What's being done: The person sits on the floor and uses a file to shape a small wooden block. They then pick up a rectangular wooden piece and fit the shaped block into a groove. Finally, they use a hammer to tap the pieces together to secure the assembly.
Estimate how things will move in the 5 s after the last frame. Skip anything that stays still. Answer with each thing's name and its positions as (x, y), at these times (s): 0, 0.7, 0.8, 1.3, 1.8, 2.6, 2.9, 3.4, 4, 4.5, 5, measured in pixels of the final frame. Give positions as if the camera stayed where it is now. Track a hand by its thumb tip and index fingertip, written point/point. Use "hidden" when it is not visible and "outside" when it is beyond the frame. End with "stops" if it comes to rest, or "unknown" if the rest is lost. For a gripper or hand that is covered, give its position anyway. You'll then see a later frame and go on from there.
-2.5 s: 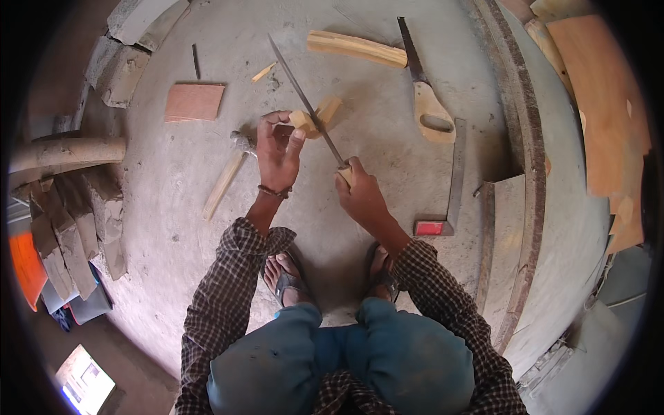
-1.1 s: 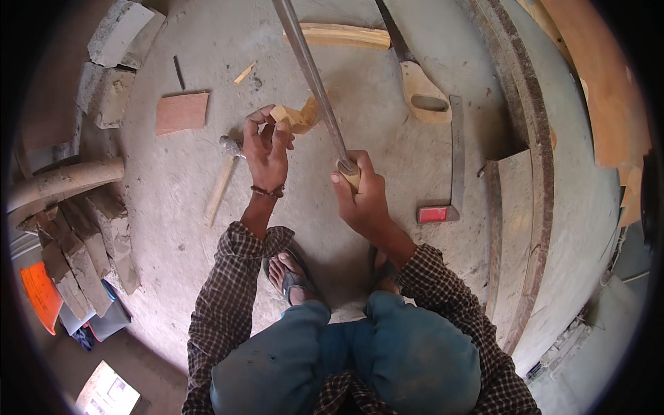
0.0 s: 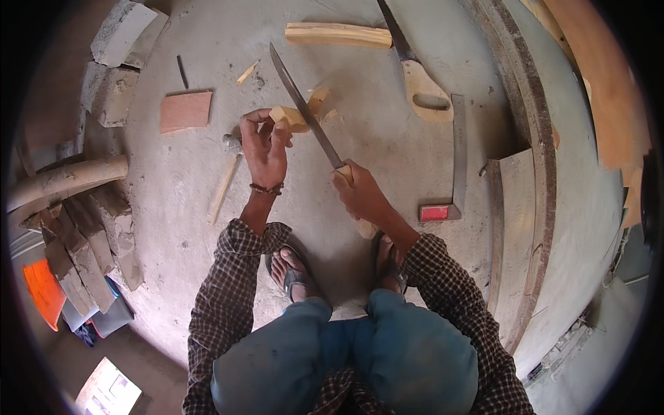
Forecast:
small wooden block: (288, 118) (291, 124) (300, 124) (288, 15) (301, 13) (301, 16) (298, 18) (302, 15) (299, 16) (295, 18) (299, 23)
long blade with wooden handle: (316, 129) (316, 134) (319, 135) (354, 61) (329, 38) (373, 9) (333, 42) (336, 46) (332, 23) (339, 26) (343, 20)
left hand: (280, 128)/(271, 120) (299, 131)/(276, 112) (307, 131)/(286, 109) (273, 11)/outside (304, 13)/outside (303, 17)/outside (300, 17)/(282, 0) (303, 16)/outside (300, 17)/outside (292, 20)/(275, 4) (298, 28)/(284, 9)
right hand: (334, 181)/(342, 172) (342, 186)/(352, 175) (343, 187)/(354, 174) (362, 113)/(372, 109) (342, 78)/(354, 76) (341, 35)/(357, 33) (337, 67)/(346, 79) (342, 73)/(347, 86) (340, 56)/(349, 65) (344, 63)/(355, 69) (344, 61)/(355, 62)

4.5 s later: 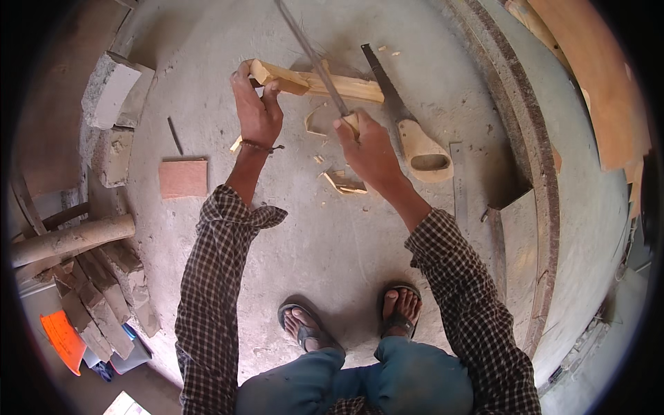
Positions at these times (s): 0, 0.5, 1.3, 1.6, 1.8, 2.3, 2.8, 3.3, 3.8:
small wooden block: (278, 77) (283, 82) (288, 135) (296, 120) (294, 101) (291, 80) stops
long blade with wooden handle: (326, 81) (330, 74) (330, 103) (339, 101) (326, 92) (308, 74) (320, 60) (309, 86) (312, 90)
left hand: (275, 80)/(254, 63) (283, 87)/(264, 68) (253, 115)/(274, 95) (302, 147)/(286, 121) (286, 109)/(279, 106) (263, 73)/(275, 80) (261, 78)/(273, 85) (265, 74)/(275, 77) (260, 73)/(272, 81)
right hand: (336, 125)/(348, 126) (335, 123)/(347, 120) (307, 157)/(323, 154) (312, 146)/(320, 154) (335, 152)/(348, 148) (326, 131)/(338, 119) (319, 119)/(331, 108) (331, 136)/(343, 131) (330, 130)/(341, 121)

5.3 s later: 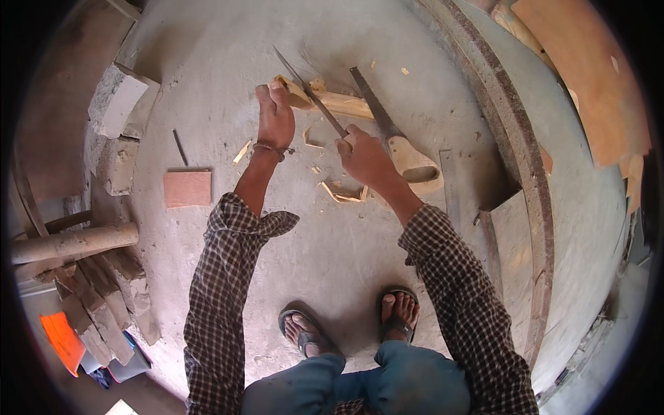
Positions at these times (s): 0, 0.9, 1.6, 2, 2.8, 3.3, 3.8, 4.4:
small wooden block: (294, 93) (291, 90) (292, 89) (292, 89) (291, 94) (305, 182) (309, 234) (299, 238)
long blade with wooden handle: (323, 109) (322, 88) (310, 96) (316, 100) (333, 110) (338, 131) stops
left hand: (271, 79)/(278, 91) (276, 74)/(280, 85) (277, 70)/(282, 83) (278, 69)/(280, 82) (278, 79)/(277, 90) (293, 213)/(292, 199) (326, 278)/(302, 254) (300, 249)/(299, 235)
right hand: (337, 138)/(348, 133) (336, 143)/(345, 139) (328, 145)/(338, 139) (338, 150)/(347, 142) (351, 153)/(360, 141) (307, 177)/(314, 159) (318, 212)/(294, 212) (295, 247)/(292, 208)

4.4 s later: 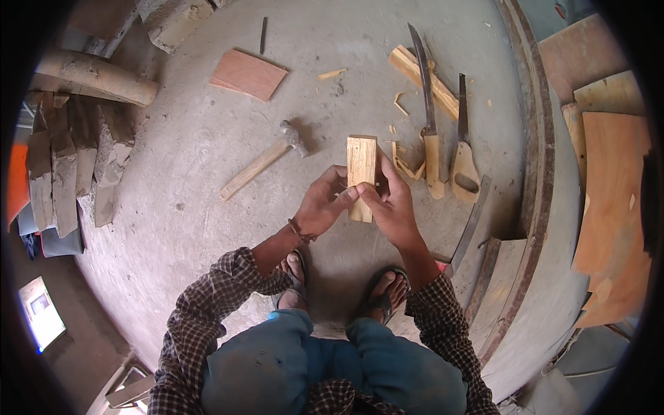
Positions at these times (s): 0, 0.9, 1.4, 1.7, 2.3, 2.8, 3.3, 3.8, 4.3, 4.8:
small wooden block: (361, 176) (398, 183) (396, 178) (396, 176) (364, 185) (429, 176) (408, 174) (381, 197) (413, 193) (401, 200)
reddish rectangular plywood piece: (249, 75) (258, 78) (251, 75) (250, 71) (350, 177) (393, 184) (349, 179) (359, 190) (350, 213) (346, 175)
left hand: (355, 188)/(357, 175) (257, 84)/(222, 66) (235, 72)/(204, 61) (211, 58)/(207, 56) (338, 143)/(335, 139) (350, 169)/(343, 154) (339, 177)/(345, 171) (363, 213)/(370, 183) (335, 193)/(347, 183) (347, 178)/(352, 164)
right hand: (360, 181)/(372, 146) (391, 183)/(393, 181) (387, 180)/(392, 179) (388, 180)/(391, 177) (345, 206)/(369, 179) (414, 187)/(398, 173) (401, 188)/(416, 173) (373, 197)/(375, 185) (400, 193)/(403, 180) (390, 209)/(405, 196)

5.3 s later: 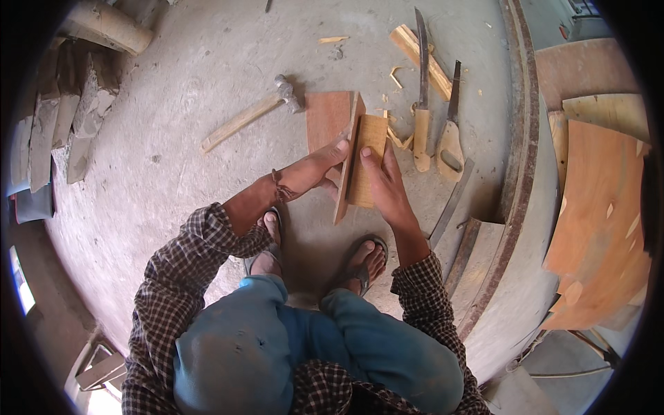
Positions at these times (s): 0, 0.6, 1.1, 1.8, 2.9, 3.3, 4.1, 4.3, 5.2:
small wooden block: (368, 159) (360, 172) (352, 169) (358, 162) (359, 152) (365, 159) (357, 155) (358, 155) (358, 137)
reddish rectangular plywood piece: (349, 156) (346, 166) (341, 161) (341, 160) (348, 146) (356, 142) (344, 148) (346, 149) (292, 135)
left hand: (347, 136)/(350, 138) (348, 153)/(345, 130) (340, 173)/(345, 158) (332, 147)/(348, 154) (339, 150)/(354, 153) (354, 163)/(356, 139) (339, 150)/(346, 158) (340, 152)/(349, 154) (354, 140)/(346, 120)
right hand: (365, 149)/(366, 140) (355, 173)/(355, 152) (340, 188)/(365, 166) (348, 176)/(358, 161) (350, 171)/(373, 148) (347, 177)/(367, 168) (353, 179)/(369, 155) (350, 174)/(366, 160) (367, 148)/(379, 124)

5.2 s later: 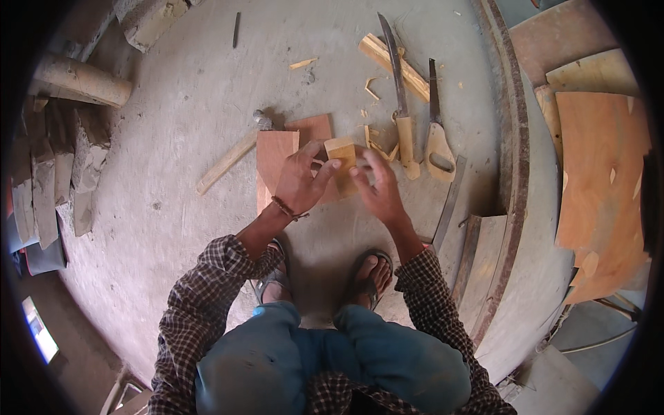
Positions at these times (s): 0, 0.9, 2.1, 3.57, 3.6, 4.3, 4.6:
small wooden block: (341, 161) (358, 105) (365, 87) (367, 87) (367, 87) (359, 94) (344, 96)
long blade with wooden handle: (400, 99) (376, 97) (383, 89) (375, 84) (376, 82) (364, 105) (378, 103)
left hand: (339, 163)/(329, 144) (349, 116)/(342, 103) (360, 98)/(354, 82) (332, 91)/(315, 71) (334, 91)/(317, 71) (365, 98)/(355, 75) (335, 98)/(335, 80)
right hand: (353, 168)/(361, 143) (374, 163)/(390, 142) (379, 144)/(393, 125) (375, 136)/(388, 121) (375, 137)/(388, 122) (367, 154)/(376, 141) (369, 160)/(378, 148)

